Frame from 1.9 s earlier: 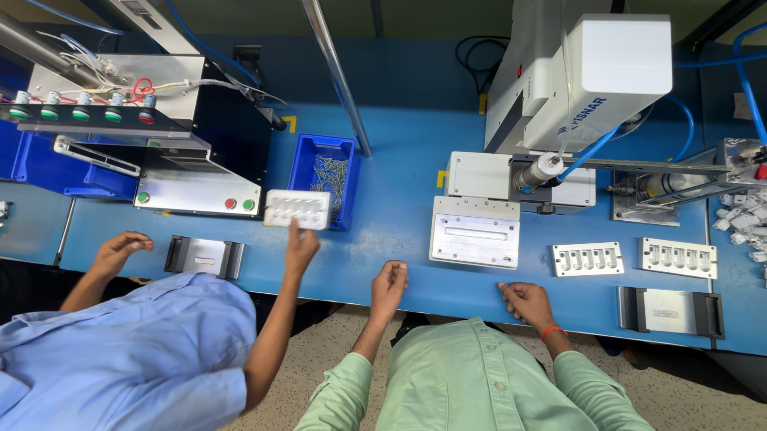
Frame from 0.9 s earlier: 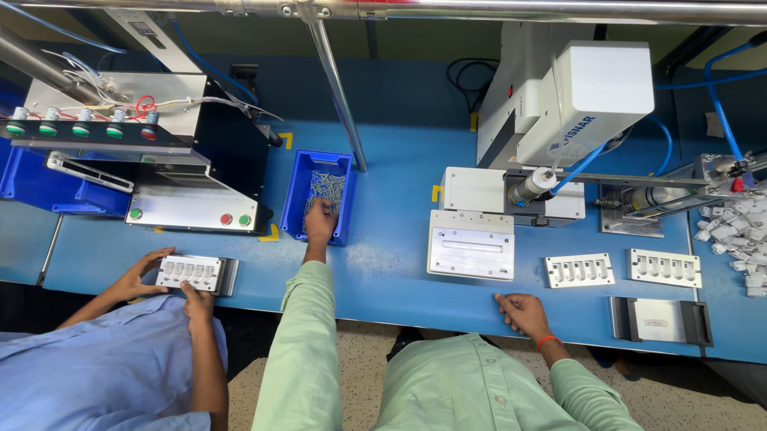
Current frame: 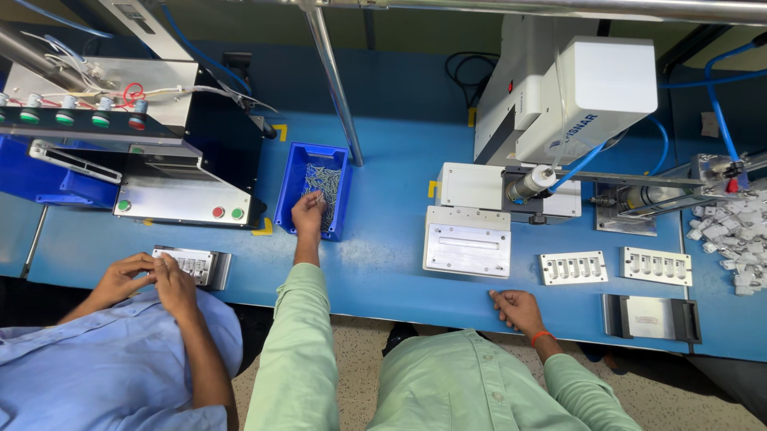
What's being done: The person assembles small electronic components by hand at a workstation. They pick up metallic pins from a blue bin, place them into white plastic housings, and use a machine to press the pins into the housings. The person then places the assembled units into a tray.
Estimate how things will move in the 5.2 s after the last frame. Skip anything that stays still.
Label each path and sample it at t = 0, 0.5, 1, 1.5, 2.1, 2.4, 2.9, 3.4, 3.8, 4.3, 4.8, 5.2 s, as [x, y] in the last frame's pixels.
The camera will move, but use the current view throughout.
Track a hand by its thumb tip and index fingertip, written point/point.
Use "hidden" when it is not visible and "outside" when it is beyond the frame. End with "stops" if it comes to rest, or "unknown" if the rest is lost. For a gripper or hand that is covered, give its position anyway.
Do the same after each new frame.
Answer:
bunch of small metal pins: [316, 201] [315, 198] [313, 198] [311, 200] [310, 198] [313, 202] [333, 207] [337, 219] [413, 256] [458, 271] stops
left hand: [328, 193]/[323, 181] [303, 184]/[315, 179] [297, 186]/[312, 179] [294, 183]/[309, 180] [292, 186]/[305, 175] [294, 188]/[307, 177] [309, 197]/[321, 184] [313, 205]/[325, 200] [396, 237]/[411, 233] [449, 256]/[463, 247] [449, 256]/[466, 251] [446, 256]/[460, 247]
right hand: [488, 291]/[494, 310] [488, 291]/[495, 309] [488, 291]/[494, 308] [488, 290]/[494, 308] [487, 289]/[493, 307] [486, 289]/[492, 306] [485, 288]/[491, 305] [483, 287]/[488, 301] [473, 296]/[473, 289] [471, 271]/[476, 261] [480, 269]/[484, 261] [463, 287]/[472, 278]

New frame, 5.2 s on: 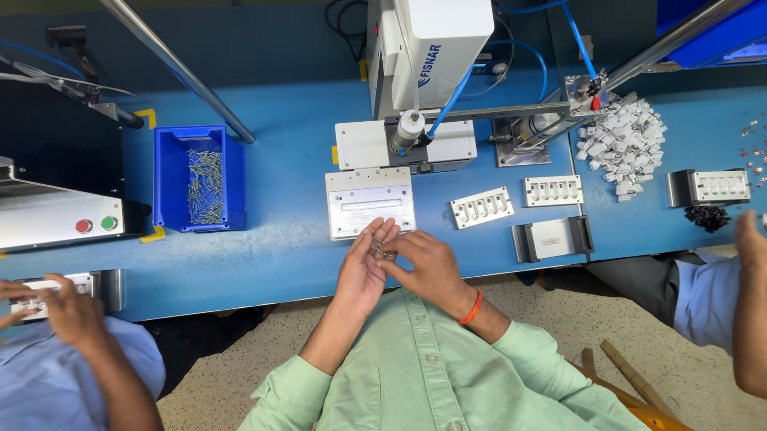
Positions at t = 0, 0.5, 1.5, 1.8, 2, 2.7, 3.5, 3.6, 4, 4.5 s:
bunch of small metal pins: [380, 249] [377, 244] [390, 245] [390, 244] [392, 244] [386, 246] [355, 268] [355, 269] [346, 271] [342, 277]
five-slot metal tray with white housings: [721, 186] [721, 186] [721, 186] [721, 186] [721, 186] [721, 186] [492, 222] [432, 217] [358, 209] [360, 207]
left hand: [365, 232]/[380, 220] [358, 232]/[379, 227] [376, 239]/[387, 235] [381, 241]/[391, 238] [383, 241]/[392, 238] [374, 248]/[379, 245] [351, 271]/[357, 266] [351, 271]/[356, 267] [341, 271]/[347, 268] [338, 272]/[342, 269]
right hand: [382, 261]/[388, 250] [387, 251]/[389, 239] [386, 255]/[396, 250] [395, 248]/[395, 236] [396, 247]/[399, 238] [401, 252]/[400, 241] [498, 249]/[487, 206] [445, 244]/[436, 201] [370, 232]/[355, 190] [434, 147]/[435, 133]

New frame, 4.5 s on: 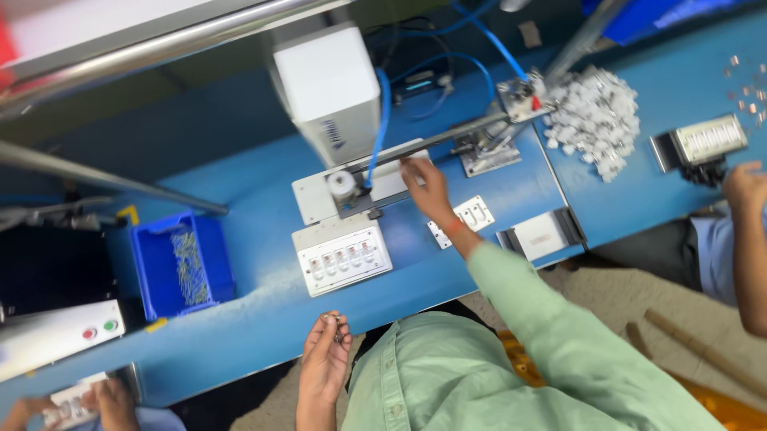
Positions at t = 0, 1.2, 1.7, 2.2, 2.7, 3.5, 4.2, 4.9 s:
bunch of small metal pins: [337, 324] [362, 310] [388, 305] [396, 305] [387, 302] [394, 294] [393, 288] [372, 293]
five-slot metal tray: [463, 221] [504, 196] [498, 193] stops
left hand: [331, 320]/[336, 315] [357, 308]/[364, 307] [386, 304]/[391, 304] [394, 304]/[396, 309] [386, 302]/[383, 307] [392, 298]/[396, 294] [392, 292]/[397, 290] [371, 295]/[377, 295]
right hand: [399, 173]/[397, 159] [457, 210]/[461, 194] [422, 284]/[416, 272] [405, 320]/[388, 298] [392, 307]/[387, 297] [405, 295]/[400, 288] [404, 289]/[400, 281] [380, 295]/[377, 285]

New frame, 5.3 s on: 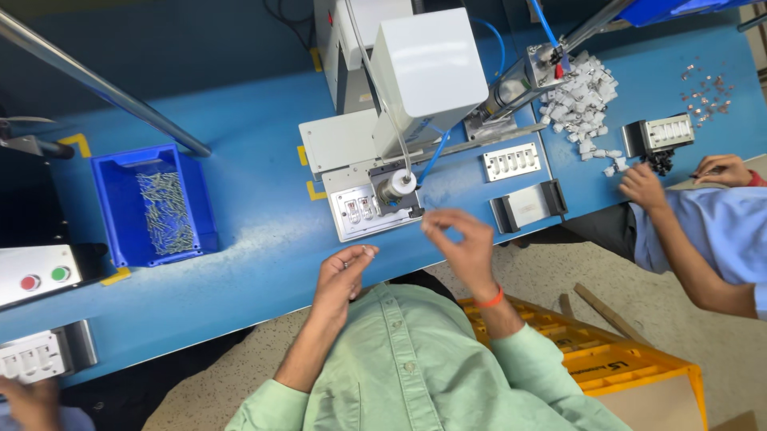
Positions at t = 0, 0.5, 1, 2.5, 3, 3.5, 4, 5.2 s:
bunch of small metal pins: [370, 251] [350, 262] [354, 265] [362, 269] [384, 255] [388, 247] [385, 250] [362, 267]
left hand: [369, 254]/[376, 254] [353, 259]/[361, 263] [365, 259]/[375, 254] [368, 270]/[373, 255] [389, 259]/[387, 236] [389, 252]/[391, 242] [392, 254]/[391, 244] [365, 272]/[364, 261]
right hand: [424, 229]/[424, 221] [403, 200]/[404, 196] [399, 200]/[403, 197] [399, 199]/[399, 191] [393, 258]/[388, 246] [400, 249]/[399, 241] [416, 207]/[417, 199] [376, 209]/[376, 205]

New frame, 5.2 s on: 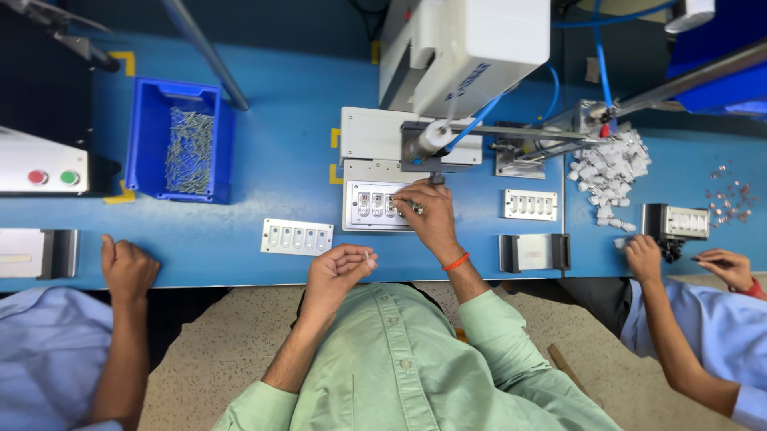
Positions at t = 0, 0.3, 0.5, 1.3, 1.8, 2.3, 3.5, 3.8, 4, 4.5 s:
bunch of small metal pins: [368, 257] [356, 257] [353, 253] [352, 251] [350, 252] [362, 249] [357, 235] [353, 210] hidden hidden
left hand: [371, 263]/[371, 251] [358, 263]/[360, 249] [354, 258]/[357, 246] [355, 257]/[354, 248] [355, 255]/[350, 250] [366, 250]/[360, 243] [352, 239]/[350, 220] [321, 232]/[321, 217] [306, 244]/[309, 232] [300, 277]/[264, 250]
right hand: [396, 205]/[396, 201] [384, 204]/[384, 198] [383, 204]/[383, 198] [378, 205]/[379, 199] [374, 204]/[377, 197] [366, 254]/[367, 244] [361, 238]/[357, 229] [354, 209]/[353, 203] [351, 205]/[351, 201] [373, 230]/[366, 184]

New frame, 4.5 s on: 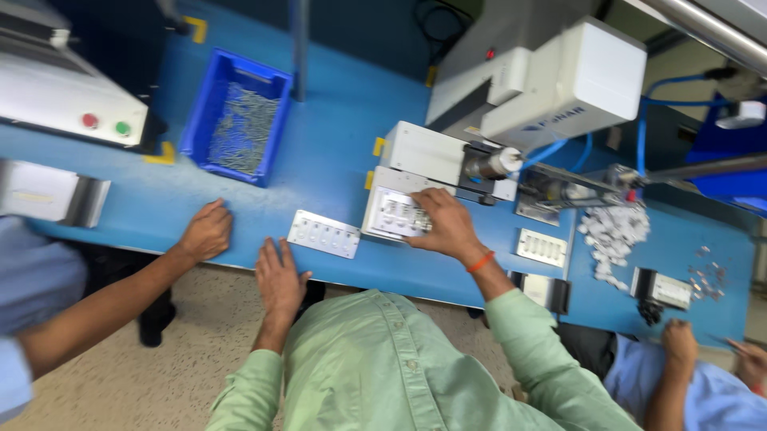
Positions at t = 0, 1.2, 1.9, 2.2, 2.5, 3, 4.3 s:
five-slot metal tray with white housings: [406, 215] outside stops
five-slot metal tray: [324, 233] [342, 240] [496, 233] [509, 238] stops
left hand: [309, 273]/[280, 239] [309, 284]/[290, 246] [294, 247]/[273, 231] [246, 193]/[239, 172] [249, 146]/[241, 118] [258, 152]/[253, 133] [228, 112]/[233, 105]
right hand: [408, 241]/[412, 196] [339, 264]/[331, 233] [498, 245]/[486, 228] [450, 264]/[462, 242] [412, 290]/[443, 243] stops

